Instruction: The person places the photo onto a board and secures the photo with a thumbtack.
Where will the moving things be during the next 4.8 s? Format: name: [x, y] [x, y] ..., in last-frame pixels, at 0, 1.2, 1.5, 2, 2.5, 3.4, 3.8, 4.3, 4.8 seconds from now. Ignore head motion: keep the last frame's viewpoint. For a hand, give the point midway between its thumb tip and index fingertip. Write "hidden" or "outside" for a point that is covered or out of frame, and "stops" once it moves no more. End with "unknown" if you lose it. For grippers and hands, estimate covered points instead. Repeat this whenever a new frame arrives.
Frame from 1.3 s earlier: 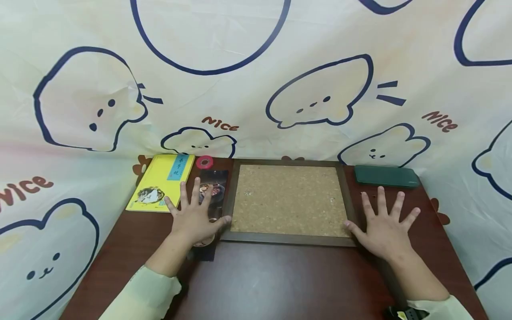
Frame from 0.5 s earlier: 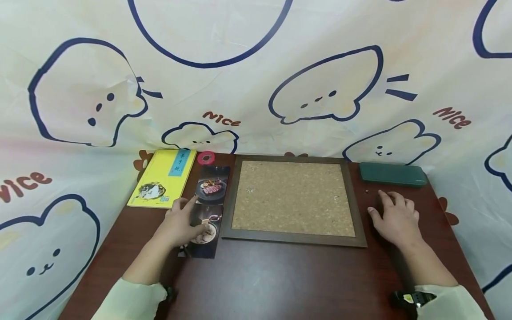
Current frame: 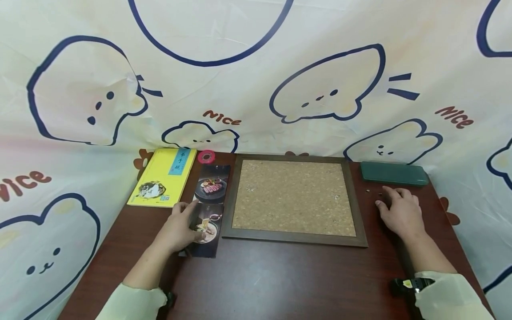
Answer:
ramen bowl photo: [204, 230] [202, 232] [201, 231] [200, 230] [202, 223] [212, 213] [217, 208] [224, 205] [232, 202]
small metal thumbtack: [380, 195] [380, 192] [381, 194] [381, 194] [382, 194] [374, 194] [370, 194] [367, 193] [358, 192]
left hand: [196, 217] [195, 223] [194, 220] [193, 218] [195, 211] [204, 202] [208, 200] [215, 197] [222, 194]
right hand: [377, 195] [377, 193] [378, 195] [380, 195] [380, 195] [371, 193] [367, 192] [363, 191] [355, 191]

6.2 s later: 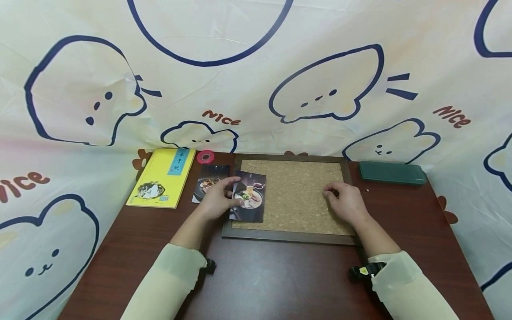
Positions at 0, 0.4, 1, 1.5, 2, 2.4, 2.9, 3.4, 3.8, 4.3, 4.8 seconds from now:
ramen bowl photo: [248, 196] [251, 196] [255, 195] [260, 196] stops
small metal thumbtack: [325, 191] [311, 189] [298, 186] [285, 185] [277, 181] [271, 178] [266, 176] [263, 176] stops
left hand: [237, 190] [240, 189] [243, 190] [247, 191] stops
right hand: [320, 191] [306, 189] [292, 187] [280, 185] [272, 182] [267, 179] [262, 176] [258, 177] stops

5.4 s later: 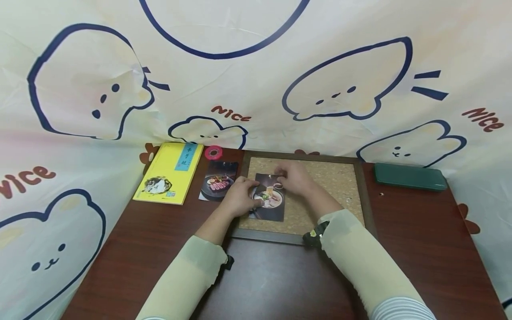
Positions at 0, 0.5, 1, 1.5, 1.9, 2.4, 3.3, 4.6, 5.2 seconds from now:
left hand: [256, 193] [256, 193] [256, 192] [256, 192] [256, 191] [254, 193] [244, 192] [218, 184] [208, 181]
right hand: [270, 175] [266, 179] [266, 179] [266, 179] [269, 179] [278, 181] [305, 191] [343, 198] [361, 197]

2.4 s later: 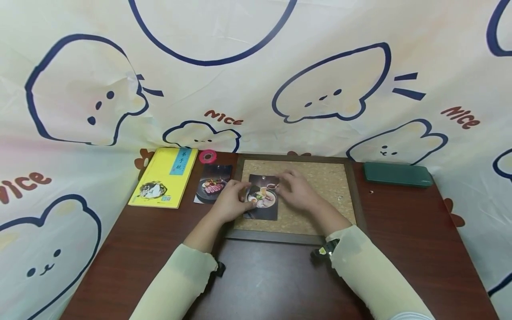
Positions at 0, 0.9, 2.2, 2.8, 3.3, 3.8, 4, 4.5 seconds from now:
left hand: [248, 194] [238, 193] [213, 186] [203, 184] [201, 185] stops
right hand: [271, 182] [297, 191] [334, 196] [351, 195] [363, 193] stops

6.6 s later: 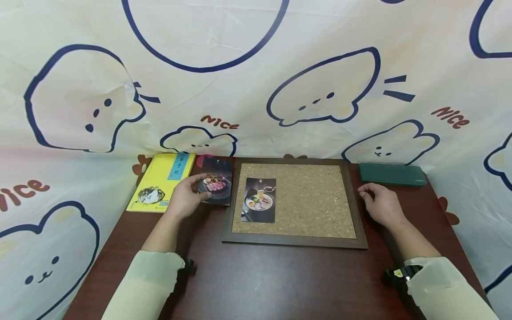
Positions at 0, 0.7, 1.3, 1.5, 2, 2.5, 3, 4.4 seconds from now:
steak plate photo: [214, 181] [225, 181] [236, 184] [240, 185] [248, 187] [259, 189] [270, 192] [292, 198]
small metal thumbtack: [359, 192] [353, 190] [347, 188] [344, 187] [337, 185] [328, 184] [321, 184] [314, 182]
left hand: [203, 184] [213, 183] [223, 185] [226, 186] [235, 187] [246, 189] [258, 192] [280, 196]
right hand: [356, 192] [350, 190] [344, 188] [341, 187] [333, 185] [324, 184] [317, 184] [310, 181]

